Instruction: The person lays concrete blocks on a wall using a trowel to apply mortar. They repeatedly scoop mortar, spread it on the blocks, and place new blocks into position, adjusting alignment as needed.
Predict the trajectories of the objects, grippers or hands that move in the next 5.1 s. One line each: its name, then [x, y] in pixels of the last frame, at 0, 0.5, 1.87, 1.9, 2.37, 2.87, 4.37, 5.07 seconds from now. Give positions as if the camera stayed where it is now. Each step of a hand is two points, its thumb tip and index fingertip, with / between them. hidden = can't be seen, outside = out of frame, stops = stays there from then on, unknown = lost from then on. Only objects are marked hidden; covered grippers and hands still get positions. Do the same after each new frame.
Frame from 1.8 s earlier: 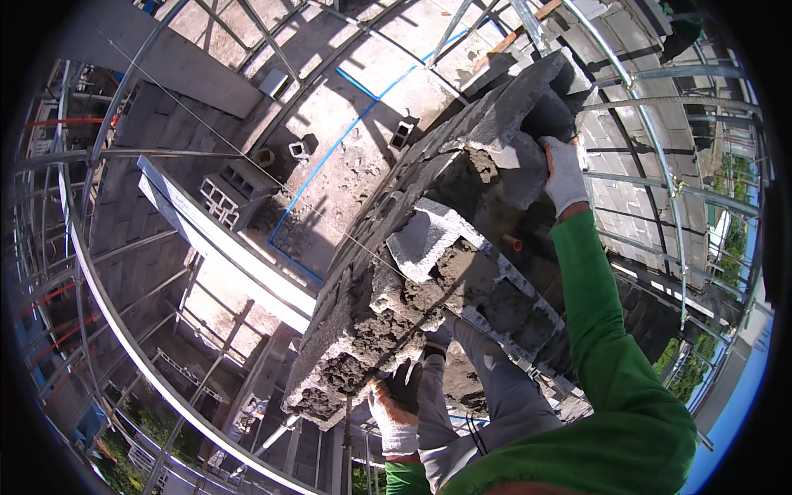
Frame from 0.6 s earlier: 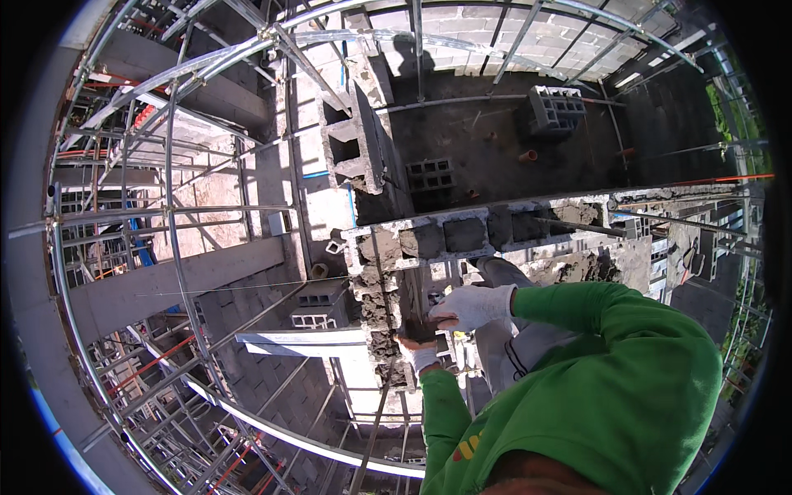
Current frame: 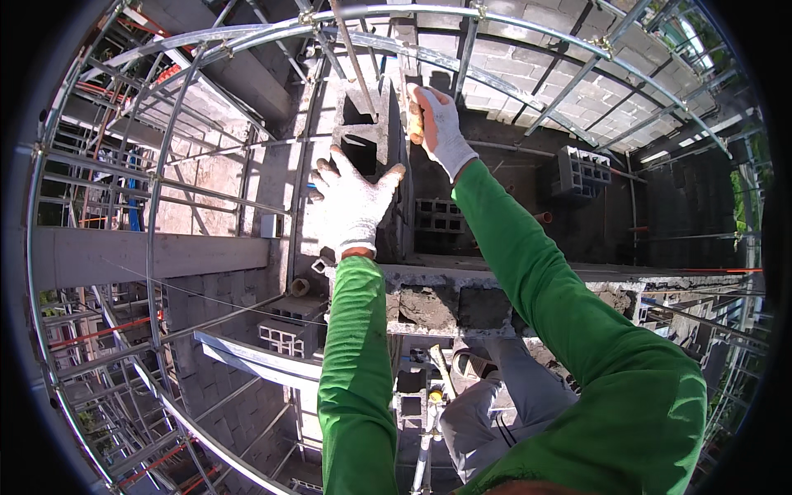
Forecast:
left hand: [399, 173]/[327, 150] [388, 161]/[335, 128] [388, 164]/[334, 129] [388, 164]/[333, 129] [389, 164]/[334, 129] [392, 157]/[334, 132] [404, 476]/[377, 473] [291, 473]/[293, 462]
right hand: [413, 82]/[417, 104] [354, 51]/[359, 45] [416, 122]/[413, 131] [411, 120]/[409, 128] [396, 177]/[389, 182] [408, 191]/[407, 193] [480, 398]/[481, 391] [572, 395]/[576, 391]

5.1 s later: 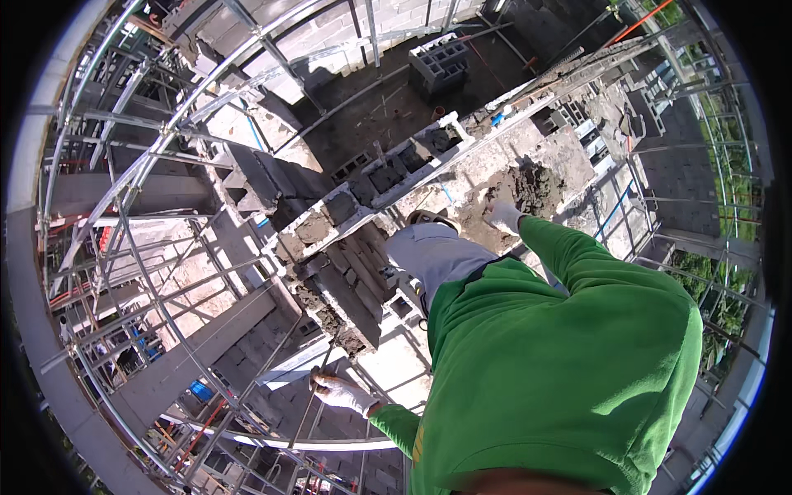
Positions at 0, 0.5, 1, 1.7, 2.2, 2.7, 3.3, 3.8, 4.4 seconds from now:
left hand: [313, 377]/[314, 371] [294, 328]/[298, 326] [307, 375]/[306, 373] [324, 334]/[326, 337] [487, 162]/[485, 161] [532, 147]/[529, 148] [555, 42]/[544, 43] stops
right hand: [483, 219]/[489, 215] [525, 247]/[522, 248] [559, 184]/[557, 185] [557, 237]/[554, 241] [600, 240]/[595, 244] [635, 175]/[634, 175] [629, 169]/[635, 177] [633, 133]/[642, 131] [644, 134]/[649, 136]

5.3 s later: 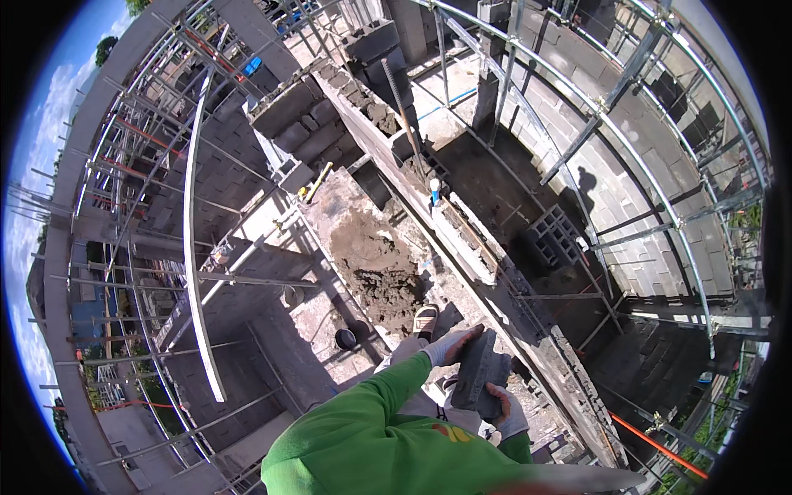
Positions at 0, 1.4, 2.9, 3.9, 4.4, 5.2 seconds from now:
cut concrete block piece: [480, 374] [263, 188] [340, 42] [342, 54] [341, 66] [340, 61]
left hand: [473, 328]/[485, 331] [255, 197]/[268, 189] [335, 50]/[339, 54] [337, 70]/[341, 73] [337, 78]/[340, 79] [339, 52]/[342, 57]
right hand: [492, 389]/[485, 384] [268, 186]/[284, 194] [324, 35]/[331, 31] [327, 46]/[331, 45] [335, 55]/[337, 55] [336, 58]/[339, 58]

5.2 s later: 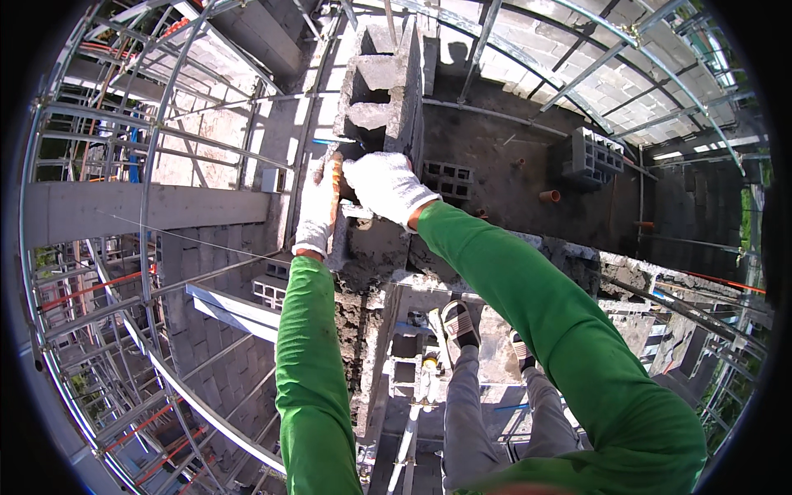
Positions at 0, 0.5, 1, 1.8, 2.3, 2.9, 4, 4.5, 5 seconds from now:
cut concrete block piece: [360, 179] [372, 174] [368, 177] [371, 178] [368, 176] [367, 176] [358, 179] [376, 170] [377, 169]
left hand: [335, 160]/[333, 159] [337, 159]/[336, 156] [339, 165]/[336, 167] [339, 169]/[332, 172] [330, 168]/[321, 169] [342, 163]/[332, 169] [351, 153]/[344, 153] [349, 158]/[339, 155] [345, 156]/[346, 154]
right hand: [358, 185]/[358, 176] [415, 201]/[430, 188] [388, 209]/[405, 194] [395, 205]/[405, 186] [385, 208]/[402, 186] [391, 208]/[404, 182] [358, 128]/[359, 139] [405, 166]/[403, 181] [408, 175]/[402, 167]

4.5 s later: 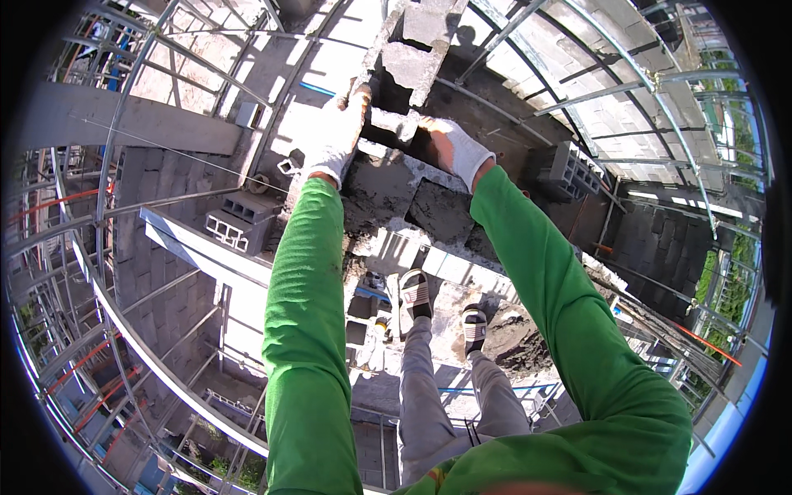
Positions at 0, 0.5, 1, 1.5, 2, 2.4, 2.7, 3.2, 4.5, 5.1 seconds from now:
left hand: [364, 94]/[350, 90] [361, 92]/[360, 92] [350, 86]/[348, 91] [355, 107]/[354, 103] [350, 112]/[344, 113] [339, 108]/[336, 100] [340, 95]/[339, 94] [370, 231]/[355, 219] [493, 327]/[490, 323] [403, 442]/[404, 440]
right hand: [417, 120]/[409, 134] [416, 130]/[411, 121] [436, 100]/[422, 108] [407, 118]/[409, 133] [411, 116]/[412, 124] [469, 306]/[465, 287] [490, 379]/[489, 368] [516, 400]/[509, 398] [500, 427]/[494, 426] [587, 410]/[583, 408]

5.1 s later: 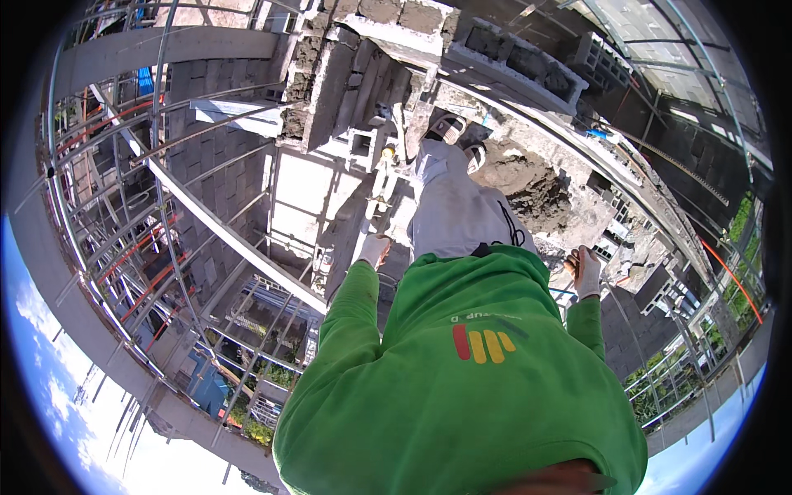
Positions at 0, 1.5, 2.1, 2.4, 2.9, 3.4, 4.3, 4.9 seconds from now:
trowel with orange handle: hidden [634, 273] [634, 273] [634, 273] [634, 273] [640, 278] [521, 264] [544, 206]
left hand: [388, 237]/[391, 238] [529, 113]/[527, 112] [654, 206]/[666, 190] [694, 200]/[697, 180] [703, 179]/[705, 164] [698, 178]/[698, 161] [695, 211]/[694, 200] [556, 198]/[559, 190]
right hand: [581, 245]/[578, 244] [496, 272]/[491, 269] [600, 341]/[598, 332] [593, 292]/[588, 289] [607, 274]/[606, 282] [622, 281]/[619, 279] [481, 259]/[478, 264] [521, 209]/[518, 209]

